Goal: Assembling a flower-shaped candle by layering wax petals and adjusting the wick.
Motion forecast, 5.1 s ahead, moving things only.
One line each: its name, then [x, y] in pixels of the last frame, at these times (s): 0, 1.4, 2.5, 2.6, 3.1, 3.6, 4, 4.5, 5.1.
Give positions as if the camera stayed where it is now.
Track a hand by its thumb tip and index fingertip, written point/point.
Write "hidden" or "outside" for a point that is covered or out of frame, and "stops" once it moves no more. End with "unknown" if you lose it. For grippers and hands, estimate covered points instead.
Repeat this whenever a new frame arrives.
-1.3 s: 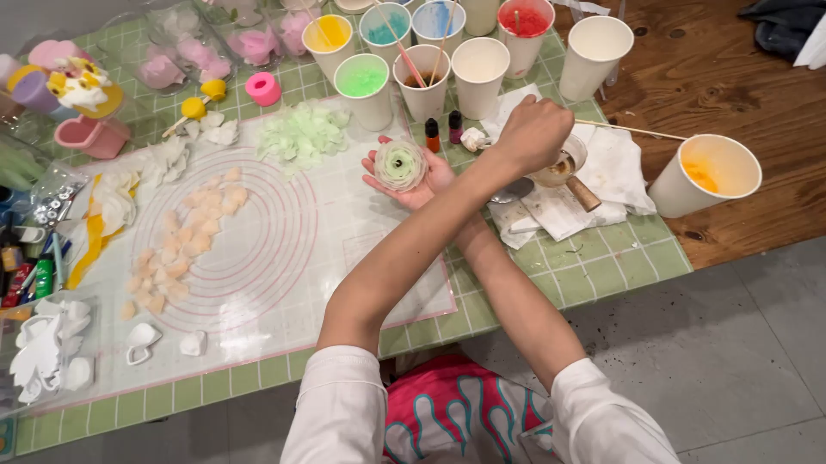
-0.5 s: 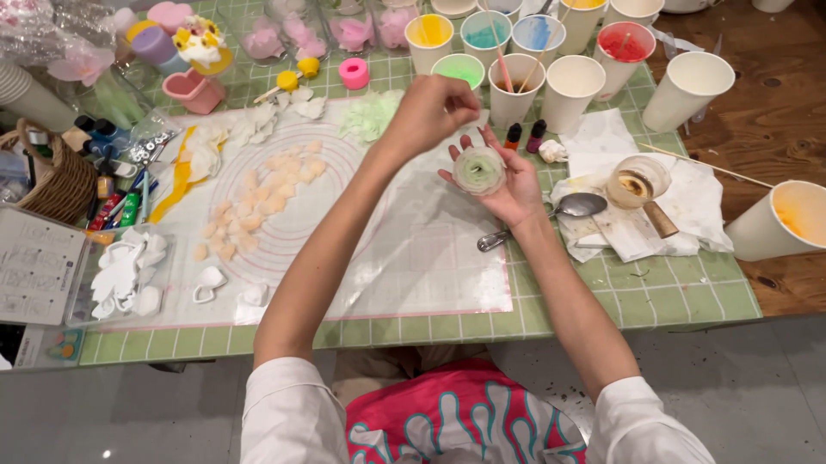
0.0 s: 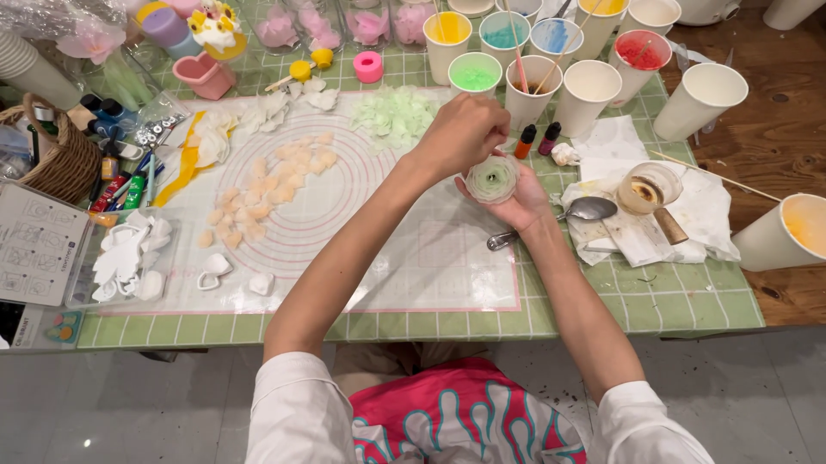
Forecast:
left hand: [497, 136]/[497, 134] [489, 149]/[494, 147] [487, 151]/[493, 149] [488, 151]/[493, 149] [494, 135]/[504, 130] [503, 148]/[509, 140] [503, 144]/[507, 138] [498, 143]/[502, 139] [490, 140]/[513, 140]

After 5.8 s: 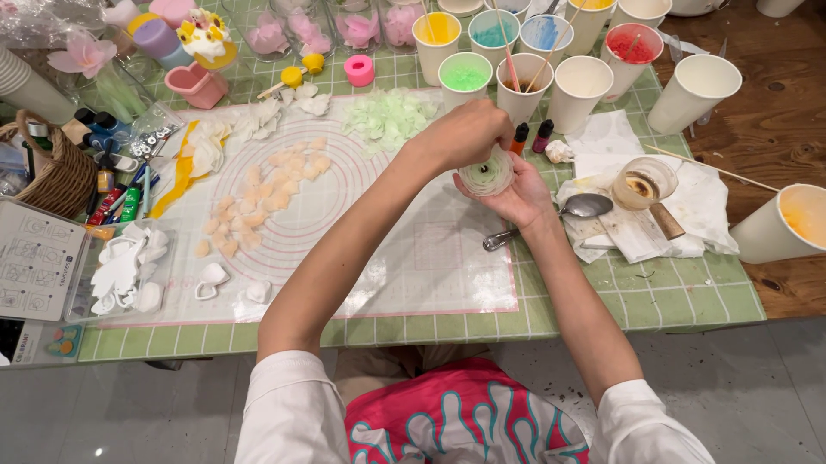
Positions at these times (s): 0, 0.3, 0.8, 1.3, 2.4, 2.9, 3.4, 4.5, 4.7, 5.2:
pale green wax flower candle: [485, 171] [492, 167] [515, 150] [515, 150] [512, 153] [500, 162] [496, 168] [490, 179] [489, 183] [486, 189]
left hand: [483, 144]/[503, 146] [491, 139]/[518, 134] [502, 179]/[514, 111] [519, 157]/[519, 113] [526, 112]/[525, 110] [505, 131]/[514, 126] [492, 139]/[515, 140] [519, 150]/[525, 148] [523, 153]/[530, 151] [512, 162]/[525, 160]
right hand: [500, 149]/[475, 139] [509, 143]/[483, 134] [532, 135]/[508, 124] [528, 138]/[509, 124] [528, 137]/[504, 123] [514, 138]/[495, 129] [507, 143]/[479, 140] stops

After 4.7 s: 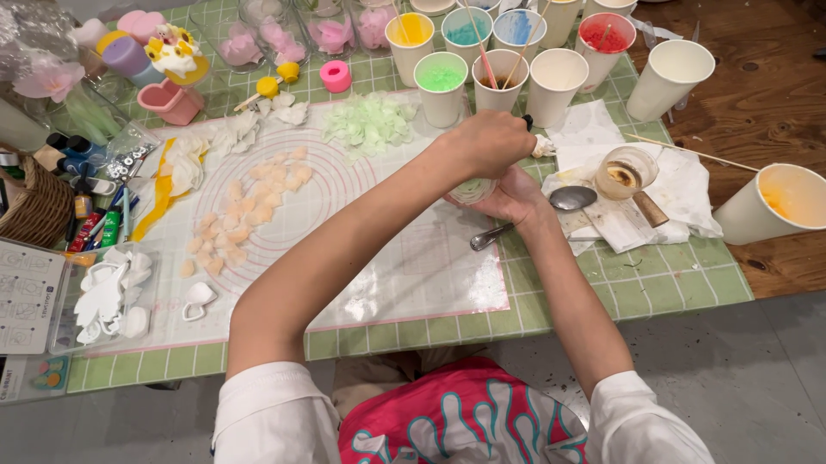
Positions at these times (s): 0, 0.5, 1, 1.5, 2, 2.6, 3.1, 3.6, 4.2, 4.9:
pale green wax flower candle: [471, 186] [469, 192] [468, 194] [494, 149] [493, 141] [498, 148] [492, 171] [485, 175] [494, 159] [476, 162]
left hand: [502, 154]/[510, 152] [492, 165]/[505, 161] [504, 161]/[507, 161] [485, 173]/[485, 156] [498, 178]/[494, 168] [497, 184]/[483, 148] [488, 200]/[483, 138] [492, 204]/[466, 139] [503, 202]/[454, 136] [472, 182]/[457, 138]
right hand: [488, 143]/[455, 144] [491, 144]/[457, 145] [492, 145]/[459, 144] [510, 135]/[486, 123] [512, 138]/[482, 115] [514, 143]/[487, 119] [502, 145]/[471, 132] [495, 151]/[462, 139] [508, 140]/[476, 123] [501, 141]/[468, 131]

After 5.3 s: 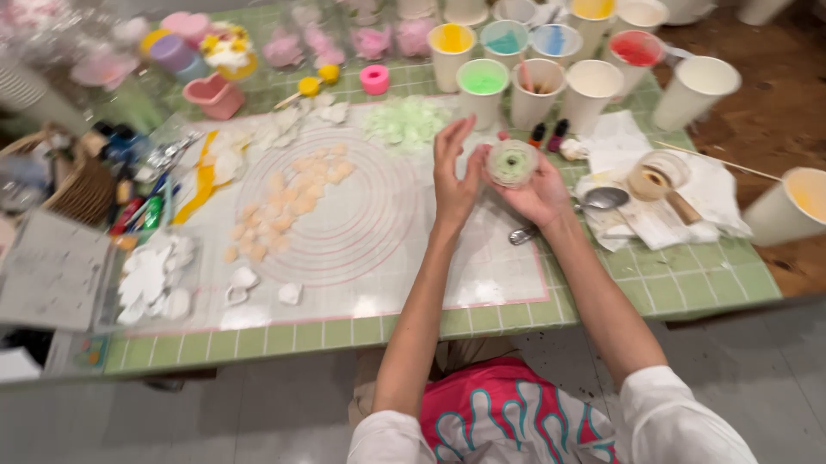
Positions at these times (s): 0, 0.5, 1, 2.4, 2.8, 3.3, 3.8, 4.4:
pale green wax flower candle: [511, 162] [510, 161] [508, 161] [488, 148] [477, 143] [479, 140] [481, 146] [495, 147]
thin white wax petal: hidden hidden hidden [570, 71] [634, 120] [634, 120] [633, 120] [498, 109]
left hand: [483, 149]/[475, 120] [254, 110]/[252, 103] [266, 109]/[264, 105] [565, 66]/[579, 56] [615, 126]/[646, 114] [617, 139]/[654, 119] [623, 124]/[643, 111] [498, 97]/[500, 90]
right hand: [529, 145]/[501, 133] [527, 144]/[500, 131] [530, 137]/[500, 132] [508, 134]/[484, 124] [496, 126]/[469, 116] [496, 123]/[471, 111] [502, 127]/[476, 116] [515, 120]/[485, 117]

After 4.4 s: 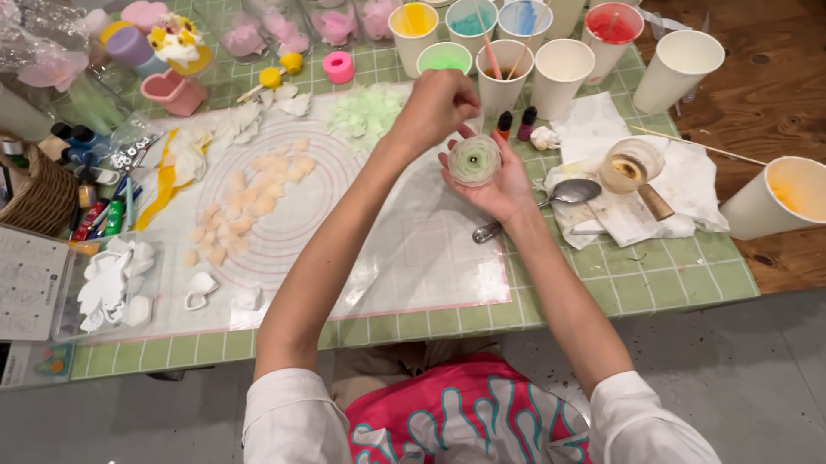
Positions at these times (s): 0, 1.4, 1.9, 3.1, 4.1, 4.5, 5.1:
pale green wax flower candle: [474, 161] [472, 167] [472, 168] [474, 163] [475, 161] [492, 168] [487, 172]
left hand: [472, 109]/[474, 101] [462, 143]/[480, 138] [465, 147]/[484, 141] [470, 137]/[482, 131] [469, 135]/[480, 132] [421, 90]/[429, 83] [225, 102]/[228, 99]
right hand: [496, 130]/[461, 127] [486, 140]/[462, 138] [484, 138]/[464, 136] [487, 138]/[469, 136] [489, 136]/[470, 133] [509, 139]/[480, 130] [499, 147]/[482, 147]

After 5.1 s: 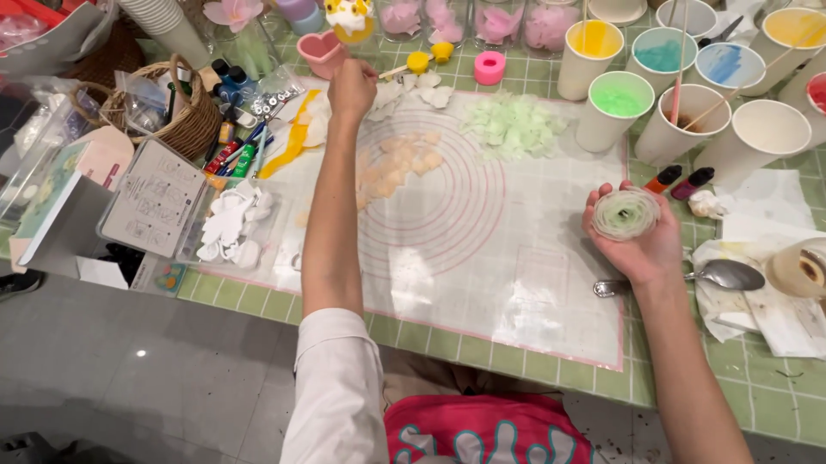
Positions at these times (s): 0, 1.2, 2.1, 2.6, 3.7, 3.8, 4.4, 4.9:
pale green wax flower candle: [625, 214] [608, 197] [600, 184] [599, 178] [613, 189] stops
left hand: [371, 75]/[374, 72] [619, 91]/[629, 66] [800, 211]/[805, 214] [790, 220]/[798, 222] [638, 152]/[641, 148] [635, 153]/[638, 151] [623, 162]/[645, 164] [625, 164]/[641, 165]
right hand: [648, 192]/[629, 187] [630, 176]/[613, 161] [628, 168]/[608, 152] [634, 167]/[614, 143] [649, 165]/[625, 153] [649, 163]/[625, 152] [647, 163]/[622, 153] [640, 164]/[617, 156]

